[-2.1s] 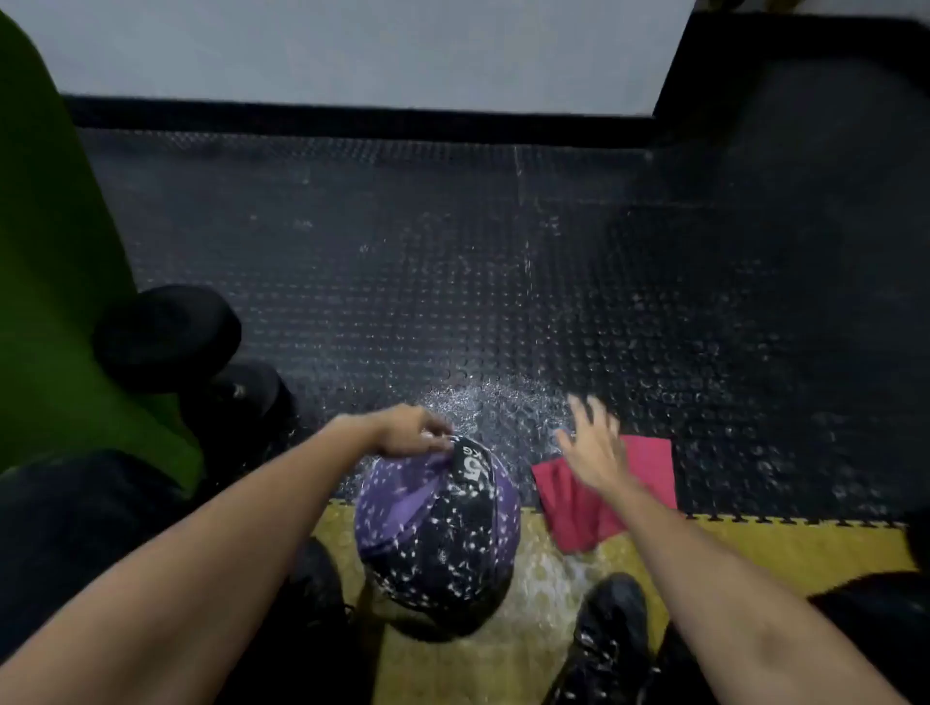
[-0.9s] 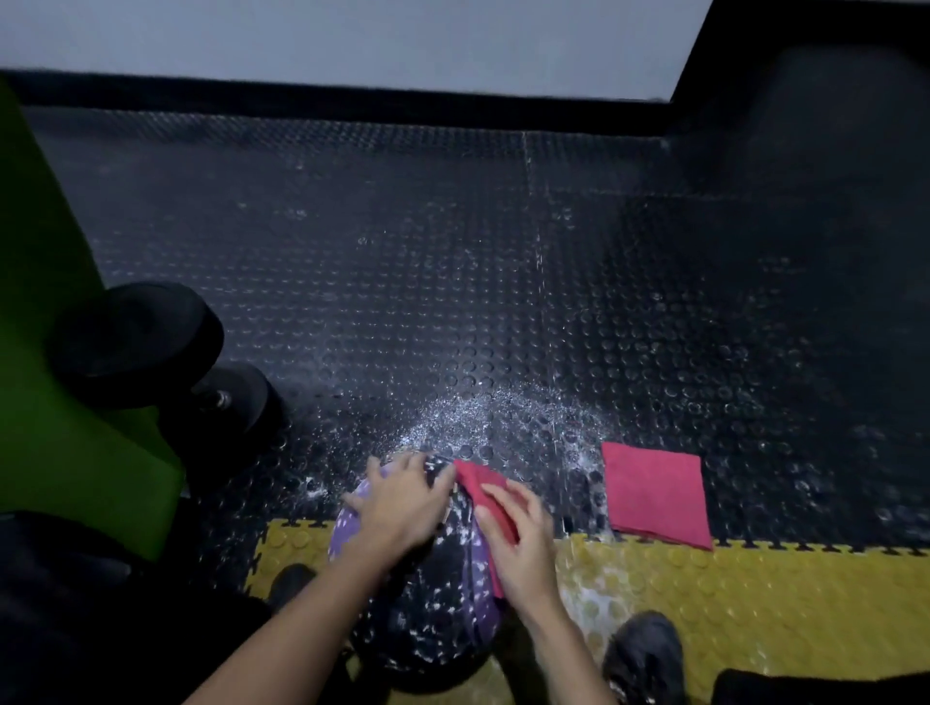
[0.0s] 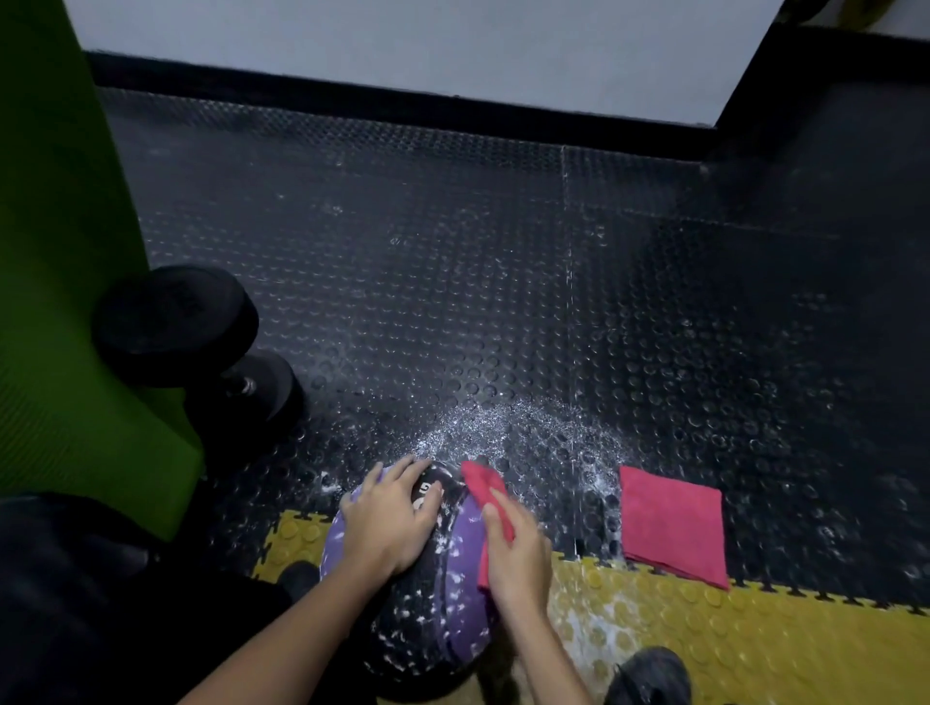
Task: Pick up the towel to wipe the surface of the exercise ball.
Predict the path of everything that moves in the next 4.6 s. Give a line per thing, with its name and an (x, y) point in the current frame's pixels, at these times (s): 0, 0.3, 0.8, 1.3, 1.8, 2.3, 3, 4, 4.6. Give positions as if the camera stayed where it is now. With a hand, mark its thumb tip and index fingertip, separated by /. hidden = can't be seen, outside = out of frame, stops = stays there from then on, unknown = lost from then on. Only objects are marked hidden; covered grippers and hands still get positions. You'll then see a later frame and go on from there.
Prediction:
purple and black exercise ball: (411, 567) (411, 569) (401, 563) (394, 566) (406, 564) (408, 561) (406, 559) (403, 559) (432, 530)
pink towel: (490, 513) (496, 523) (451, 516) (450, 513) (485, 511) (478, 509) (473, 506) (463, 504) (510, 496)
left hand: (438, 476)/(427, 449) (412, 476)/(402, 454) (388, 466)/(380, 451) (395, 480)/(376, 455) (400, 477)/(382, 451) (399, 470)/(386, 449) (394, 470)/(385, 449) (403, 464)/(397, 447) (452, 487)/(439, 446)
right hand: (486, 506)/(488, 487) (495, 501)/(496, 485) (448, 506)/(448, 478) (451, 506)/(449, 482) (488, 487)/(483, 479) (482, 482)/(479, 483) (476, 485)/(469, 467) (462, 488)/(454, 479) (512, 459)/(505, 445)

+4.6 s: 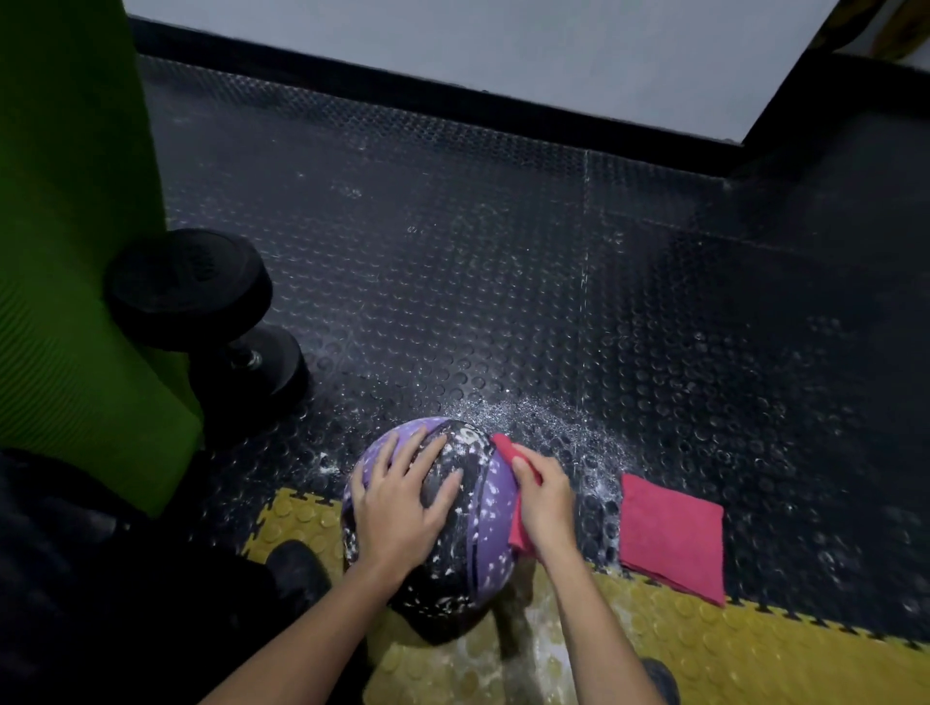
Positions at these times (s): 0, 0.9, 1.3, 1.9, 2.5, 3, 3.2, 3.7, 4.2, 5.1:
purple and black exercise ball: (433, 517) (426, 501) (425, 495) (433, 490) (435, 493) (429, 491) (423, 489) (418, 497) (408, 510) (409, 517)
pink towel: (516, 490) (487, 479) (485, 463) (489, 502) (498, 467) (487, 462) (480, 463) (467, 464) (455, 481) (476, 478)
left hand: (459, 474)/(446, 433) (436, 423)/(434, 401) (431, 415)/(428, 395) (442, 405)/(434, 387) (450, 411)/(443, 393) (431, 410)/(428, 392) (420, 410)/(417, 392) (409, 409)/(396, 407) (401, 428)/(388, 407) (400, 437)/(396, 412)
right hand: (518, 454)/(511, 440) (483, 464)/(480, 450) (488, 438)/(484, 424) (484, 501)/(478, 481) (499, 447)/(497, 425) (494, 430)/(486, 413) (475, 453)/(475, 427) (463, 456)/(460, 432) (437, 494)/(426, 474) (471, 455)/(465, 449)

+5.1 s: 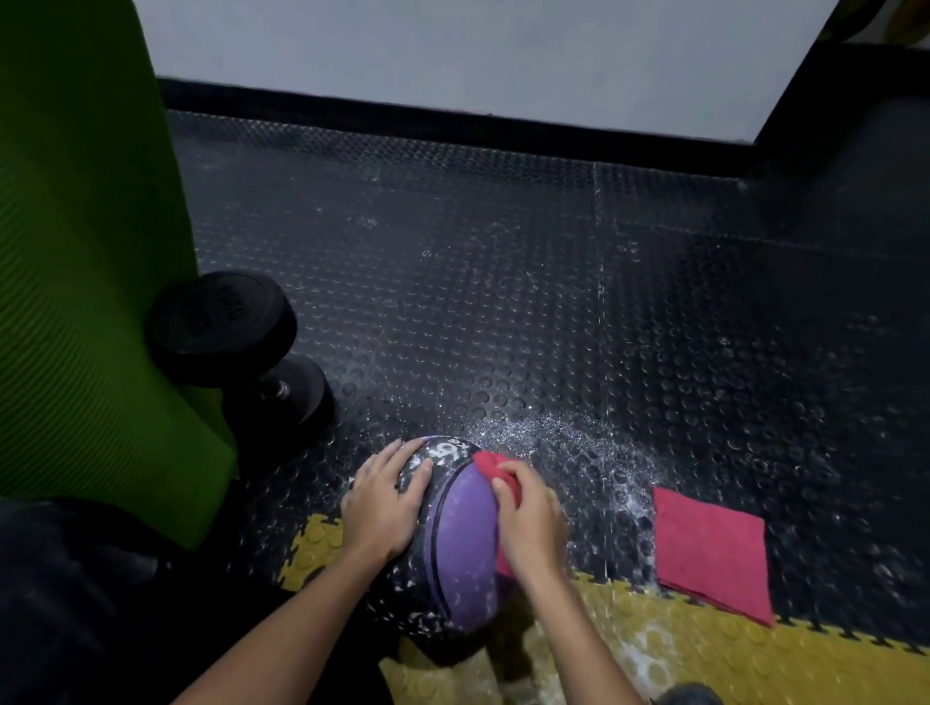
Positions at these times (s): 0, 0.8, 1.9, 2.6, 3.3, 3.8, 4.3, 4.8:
pink towel: (503, 497) (525, 526) (506, 491) (494, 510) (517, 517) (530, 543) (507, 479) (503, 538)
left hand: (426, 459)/(421, 434) (429, 468)/(423, 441) (432, 460)/(421, 434) (430, 451)/(422, 430) (429, 451)/(421, 431) (435, 443)/(427, 426) (418, 447)/(395, 454) (406, 458)/(395, 445)
right hand: (497, 474)/(491, 468) (532, 495)/(520, 487) (496, 459)/(495, 448) (461, 510)/(457, 492) (521, 479)/(518, 456) (545, 508)/(545, 489) (512, 458)/(503, 436) (498, 539)/(498, 504)

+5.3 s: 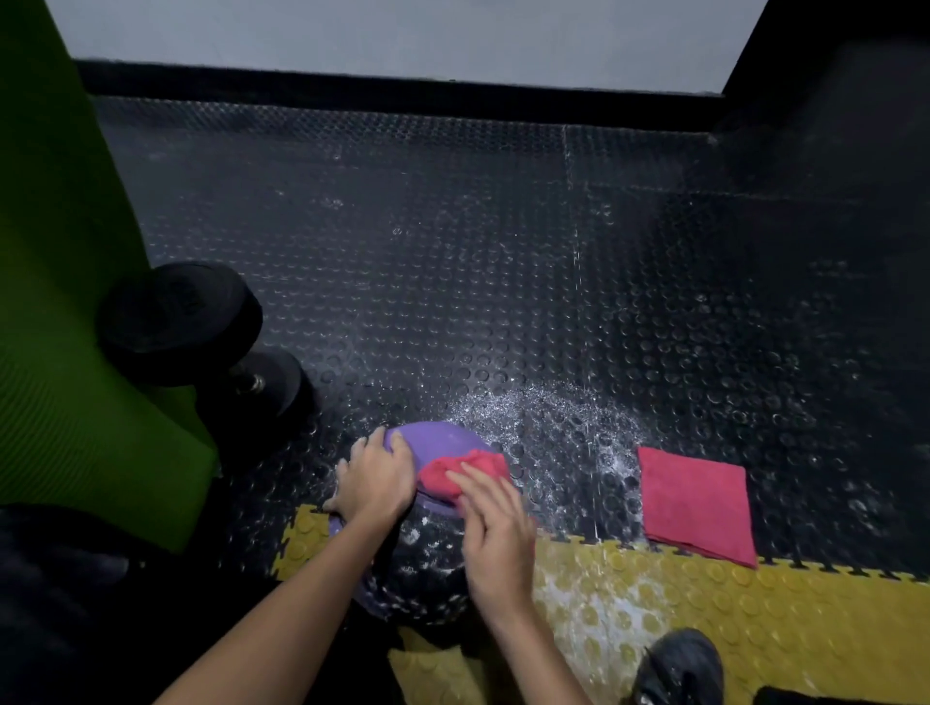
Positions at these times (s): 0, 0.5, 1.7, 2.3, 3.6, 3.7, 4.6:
purple and black exercise ball: (421, 523) (423, 525) (424, 534) (429, 535) (430, 531) (425, 532) (451, 559)
pink towel: (465, 484) (506, 502) (488, 486) (516, 522) (520, 526) (502, 504) (536, 533)
left hand: (389, 436)/(384, 431) (387, 439)/(383, 436) (389, 449)/(373, 434) (403, 450)/(384, 434) (402, 444)/(386, 431) (398, 442)/(384, 429) (479, 486)/(472, 445)
right hand: (459, 495)/(449, 465) (503, 472)/(498, 455) (487, 472)/(481, 450) (522, 475)/(513, 468) (526, 478)/(516, 474) (508, 468)/(501, 458) (542, 496)/(535, 484)

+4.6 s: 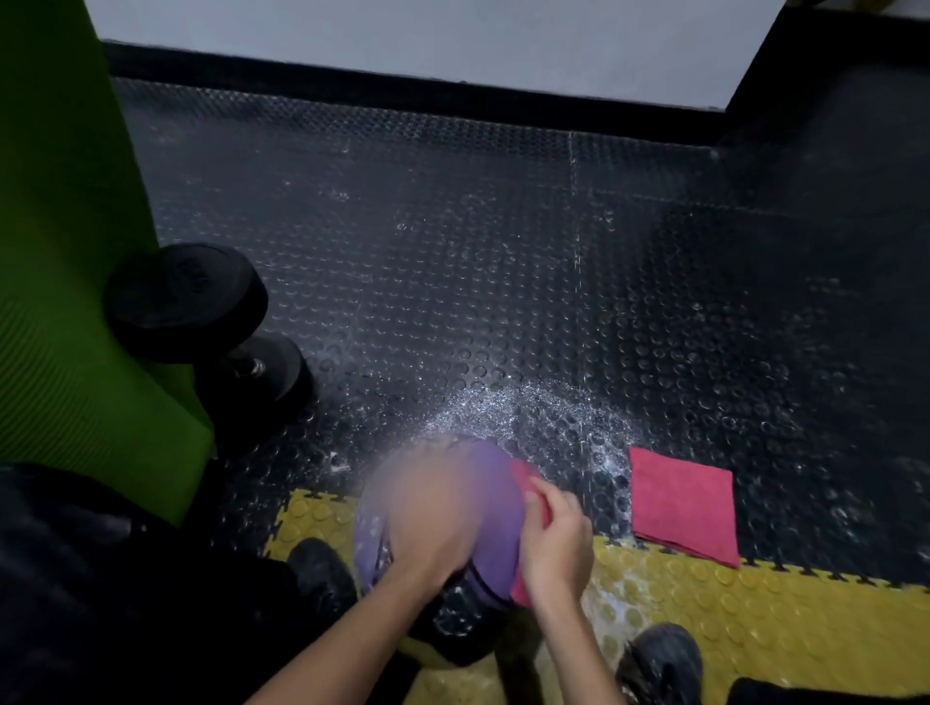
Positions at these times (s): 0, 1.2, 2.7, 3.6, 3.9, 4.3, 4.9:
purple and black exercise ball: (445, 541) (449, 532) (454, 504) (444, 518) (444, 548) (445, 545) (443, 540)
pink towel: (527, 520) (521, 493) (505, 503) (493, 463) (565, 499) (517, 522) (515, 521)
left hand: (476, 471)/(469, 433) (441, 449)/(428, 421) (440, 407)/(441, 395) (409, 436)/(409, 416) (419, 453)/(411, 441) (427, 457)/(407, 433) (436, 442)/(421, 424)
right hand: (535, 485)/(528, 473) (512, 430)/(505, 420) (485, 503)/(480, 483) (485, 420)/(474, 411) (570, 449)/(561, 435) (515, 468)/(511, 456) (526, 486)/(521, 464)

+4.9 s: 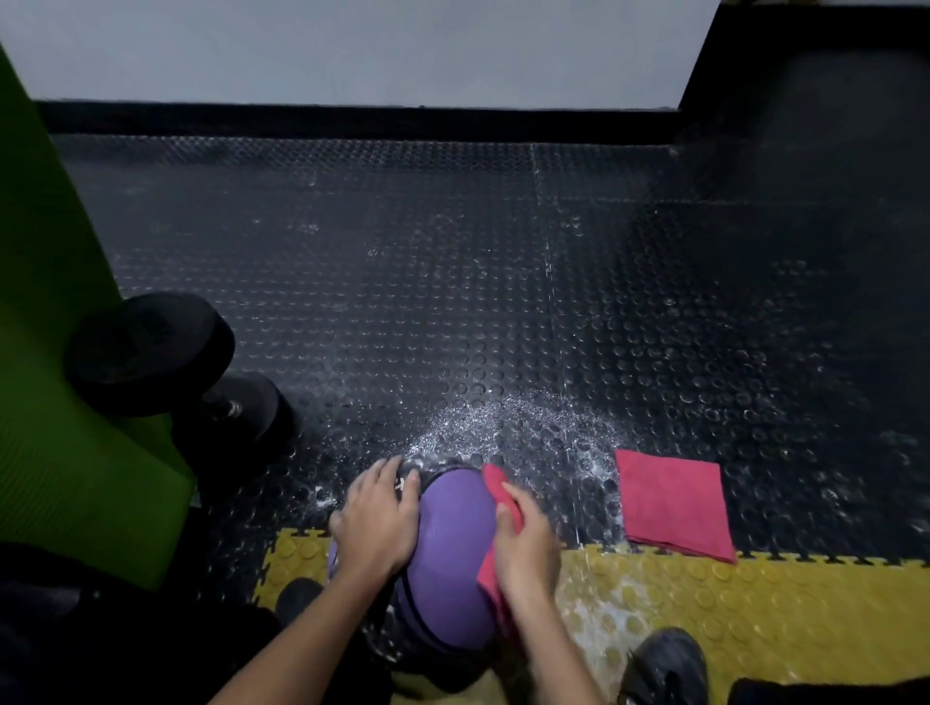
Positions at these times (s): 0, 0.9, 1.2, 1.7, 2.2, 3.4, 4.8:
purple and black exercise ball: (427, 568) (414, 542) (426, 580) (431, 598) (432, 604) (453, 608) (452, 608)
pink towel: (498, 541) (461, 492) (501, 552) (517, 568) (513, 572) (546, 572) (539, 573)
left hand: (411, 469)/(398, 451) (345, 489)/(343, 488) (358, 486)/(363, 504) (370, 513)/(356, 502) (378, 512)/(362, 498) (430, 508)/(411, 484) (425, 505)/(424, 478)
right hand: (507, 503)/(500, 481) (434, 483)/(421, 462) (503, 524)/(493, 497) (518, 520)/(511, 502) (515, 525)/(508, 508) (531, 518)/(521, 510) (536, 528)/(527, 509)

